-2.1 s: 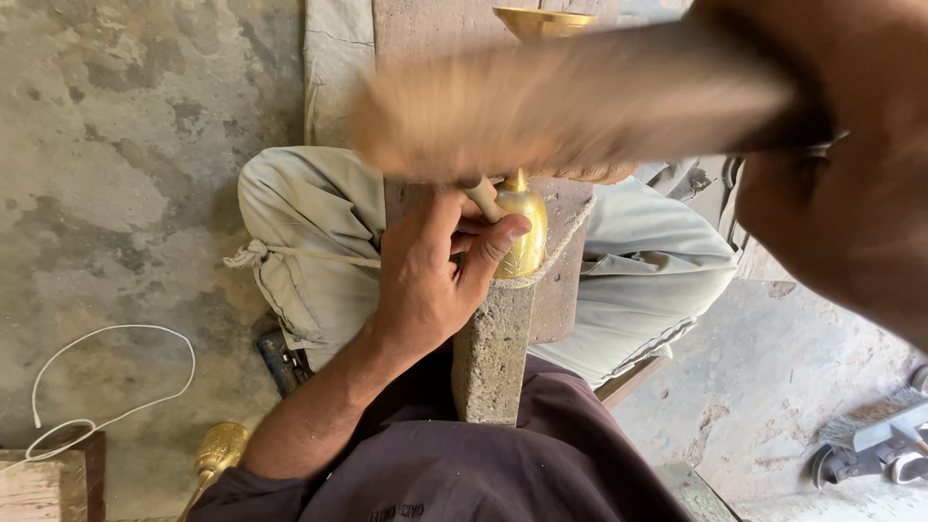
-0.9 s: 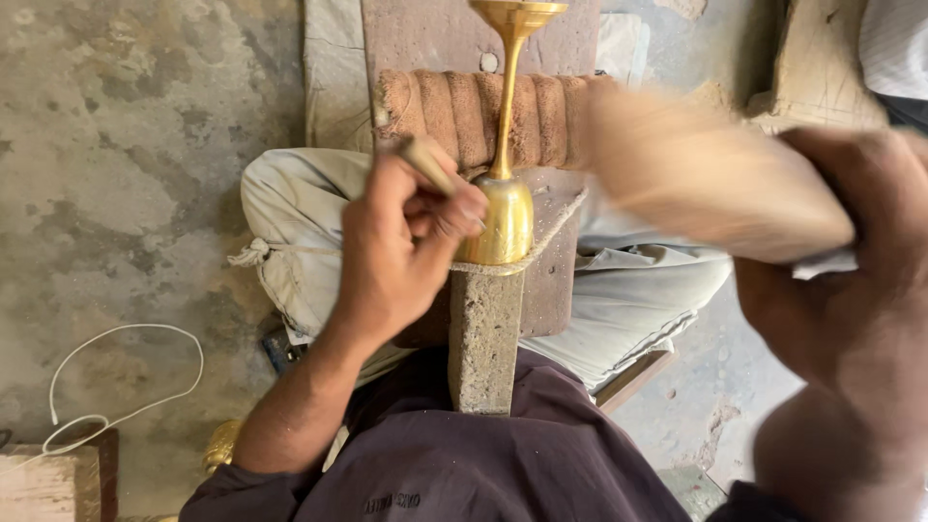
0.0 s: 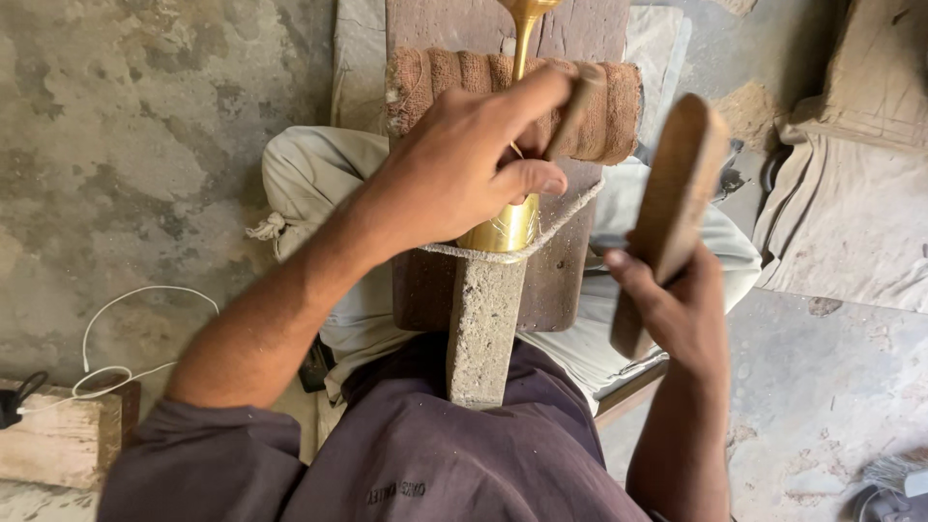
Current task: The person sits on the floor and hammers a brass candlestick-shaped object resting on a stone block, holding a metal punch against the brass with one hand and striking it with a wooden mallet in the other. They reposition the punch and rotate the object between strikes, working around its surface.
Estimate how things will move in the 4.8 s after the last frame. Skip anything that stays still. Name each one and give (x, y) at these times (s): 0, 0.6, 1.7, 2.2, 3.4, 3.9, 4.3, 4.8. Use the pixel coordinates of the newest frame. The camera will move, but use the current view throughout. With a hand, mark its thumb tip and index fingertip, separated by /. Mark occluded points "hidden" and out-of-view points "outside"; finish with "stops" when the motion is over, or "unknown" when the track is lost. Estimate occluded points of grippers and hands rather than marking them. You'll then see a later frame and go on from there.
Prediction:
wooden mallet stick: (670, 218) (717, 193) (755, 165) (854, 233) (773, 236) (756, 161) (789, 74) (775, 143)
metal punch: (568, 123) (598, 171) (550, 192) (602, 179) (615, 145) (634, 162) (585, 139) (625, 153)
left hand: (565, 176)/(562, 122) (562, 192)/(592, 159) (550, 234)/(547, 178) (575, 218)/(596, 169) (599, 180)/(612, 122) (583, 161)/(614, 143) (569, 175)/(566, 123) (575, 173)/(600, 144)
right hand: (612, 264)/(632, 246) (709, 250)/(753, 203) (785, 251)/(815, 173) (747, 279)/(804, 236) (715, 296)/(758, 268) (761, 224)/(789, 175) (802, 138)/(814, 85) (754, 214)/(770, 181)

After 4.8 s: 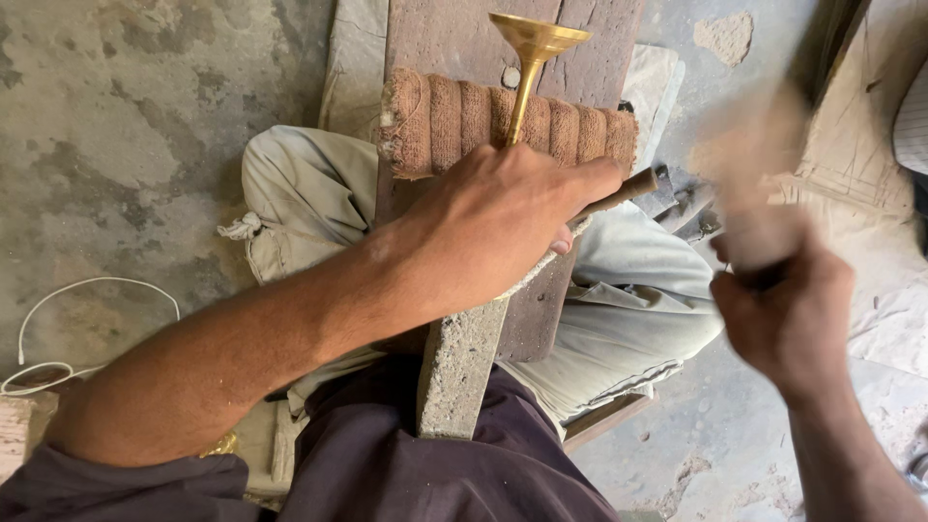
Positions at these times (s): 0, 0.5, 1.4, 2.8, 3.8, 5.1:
wooden mallet stick: (757, 196) (751, 219) (735, 138) (837, 128) (671, 129) (797, 124)
metal punch: (616, 194) (608, 209) (573, 186) (538, 188) (500, 202) (522, 205)
left hand: (565, 208)/(592, 182) (567, 215)/(578, 195) (548, 219)/(551, 180) (547, 234)/(536, 187) (519, 244)/(495, 217) (534, 251)/(517, 207)
right hand: (732, 262)/(749, 232) (752, 258)/(782, 224) (758, 191)/(792, 125) (830, 242)/(853, 183) (777, 173)/(747, 80) (800, 196)/(800, 112)

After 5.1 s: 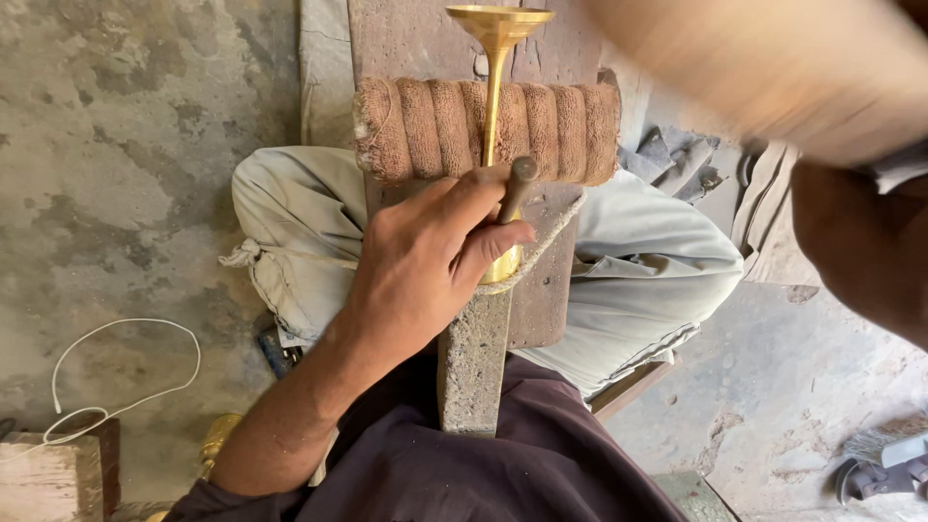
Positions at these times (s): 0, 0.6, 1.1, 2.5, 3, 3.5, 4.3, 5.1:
wooden mallet stick: (783, 73) (797, 186) (786, 167) (796, 287) (775, 340) (645, 362) (777, 361) (805, 358)
metal punch: (513, 196) (574, 216) (516, 160) (534, 150) (582, 213) (576, 290) (570, 258) (540, 244)
left hand: (532, 240)/(509, 198) (535, 241)/(560, 217) (533, 221)/(510, 170) (540, 214)/(526, 168) (544, 221)/(571, 212) (542, 250)/(592, 274) (526, 226)/(564, 240) (510, 256)/(544, 233)
right hand: (796, 145)/(784, 59) (735, 243)/(764, 206) (764, 215)/(810, 181) (712, 313)/(736, 306) (666, 341)/(704, 327) (618, 361)/(655, 362) (690, 340)/(728, 329) (696, 345)/(729, 337)

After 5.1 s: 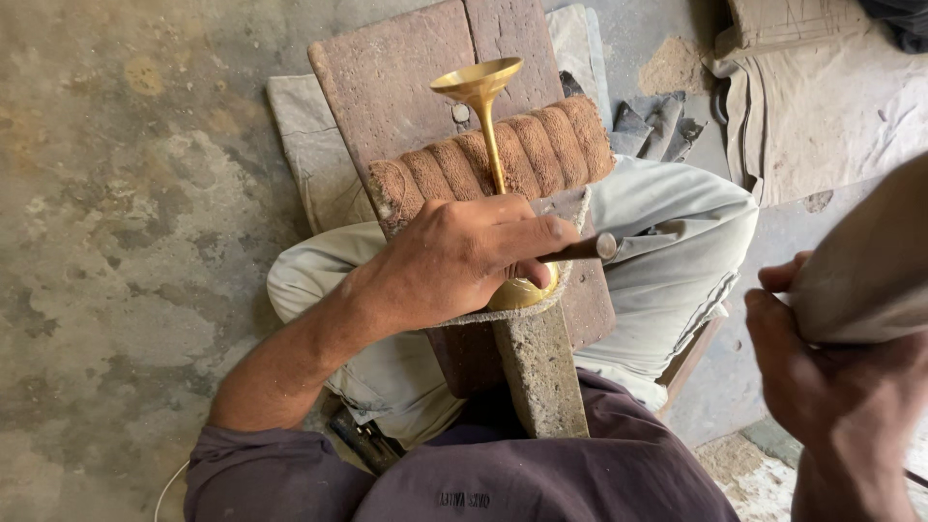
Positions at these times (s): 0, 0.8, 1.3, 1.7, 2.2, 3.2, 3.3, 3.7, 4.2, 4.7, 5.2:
wooden mallet stick: (866, 268) (815, 248) (711, 328) (800, 250) (879, 217) (678, 145) (679, 112) (684, 171) (774, 214) (689, 254) (670, 252)
metal punch: (574, 251) (599, 257) (600, 312) (544, 234) (559, 231) (509, 232) (512, 230) (521, 245) (486, 238) (344, 344) (422, 259)
left hand: (549, 272)/(575, 240) (564, 262)/(587, 242) (558, 294)/(584, 287) (551, 264)/(557, 237) (548, 263)/(571, 216) (533, 271)/(508, 241) (535, 270)/(509, 241) (534, 272)/(530, 235) (499, 253)/(501, 240) (372, 323)/(352, 315) (459, 265)/(421, 219)
right hand: (754, 292)/(783, 274) (762, 287)/(796, 268) (704, 284)/(753, 274) (744, 281)/(785, 257) (801, 215)/(817, 200) (789, 147)/(765, 75) (790, 151)/(776, 62) (789, 178)/(786, 110) (771, 230)/(803, 208) (653, 265)/(674, 259) (637, 274)/(659, 259)

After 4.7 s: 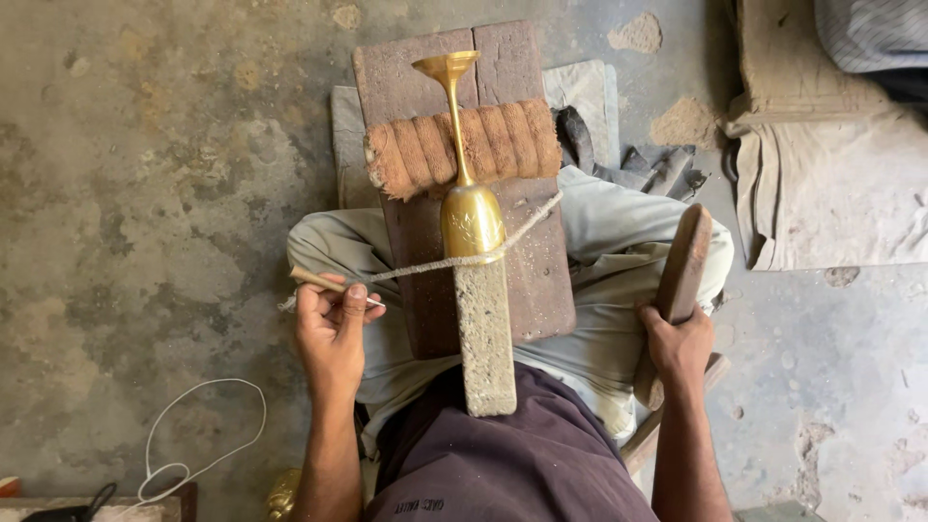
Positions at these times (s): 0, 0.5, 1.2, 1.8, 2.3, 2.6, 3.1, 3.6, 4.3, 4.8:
wooden mallet stick: (677, 290) (661, 288) (681, 74) (631, 151) (731, 48) (639, 137) (683, 83) (625, 151) (635, 169) (635, 168)
metal punch: (332, 284) (403, 215) (495, 172) (500, 179) (503, 178) (501, 185) (494, 185) (501, 194) (501, 212) (502, 210)
left hand: (358, 271)/(345, 264) (433, 227)/(409, 183) (508, 201)/(495, 176) (510, 204)/(498, 183) (513, 206)/(496, 195) (510, 209)/(506, 189) (505, 210)/(506, 186) (510, 219)/(495, 208) (510, 232)/(502, 215) (510, 233)/(512, 202)
right hand: (639, 294)/(665, 295) (625, 302)/(652, 295) (680, 174)/(712, 92) (723, 165)/(708, 98) (718, 143)/(730, 70) (720, 149)/(721, 65) (715, 163)/(713, 89) (710, 165)/(689, 91) (685, 179)/(677, 131) (683, 163)/(684, 134)

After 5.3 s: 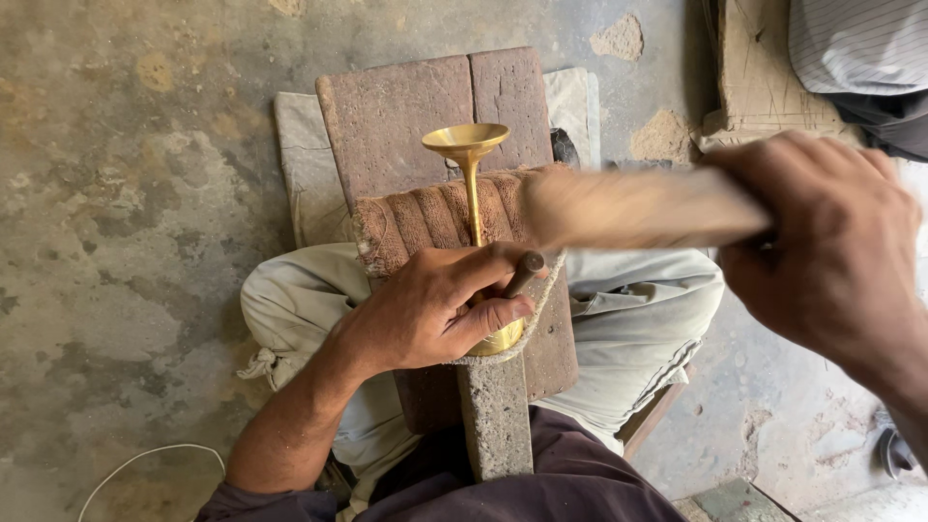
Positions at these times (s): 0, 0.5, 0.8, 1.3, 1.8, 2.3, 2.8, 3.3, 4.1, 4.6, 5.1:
wooden mallet stick: (660, 207) (659, 213) (707, 180) (762, 142) (791, 121) (760, 135) (673, 237) (724, 143) (491, 127) (419, 131) (481, 148)
metal punch: (521, 278) (521, 279) (521, 277) (523, 276) (526, 275) (526, 270) (466, 245) (453, 263) (473, 253) (446, 262) (468, 260)
left hand: (525, 314)/(533, 264) (525, 314)/(535, 271) (526, 315)/(530, 280) (526, 314)/(540, 269) (527, 314)/(532, 279) (526, 308)/(530, 271) (491, 271)/(494, 256) (491, 295)/(471, 264) (501, 288)/(475, 267) (482, 291)/(455, 268) (496, 295)/(466, 277)
right hand: (710, 228)/(716, 179) (715, 228)/(716, 183) (714, 218)/(721, 172) (721, 222)/(719, 165) (707, 231)/(709, 182) (709, 227)/(710, 178) (745, 266)/(754, 205) (661, 274)/(697, 219) (619, 213)/(645, 158) (593, 203)/(611, 157) (616, 202)/(609, 162)

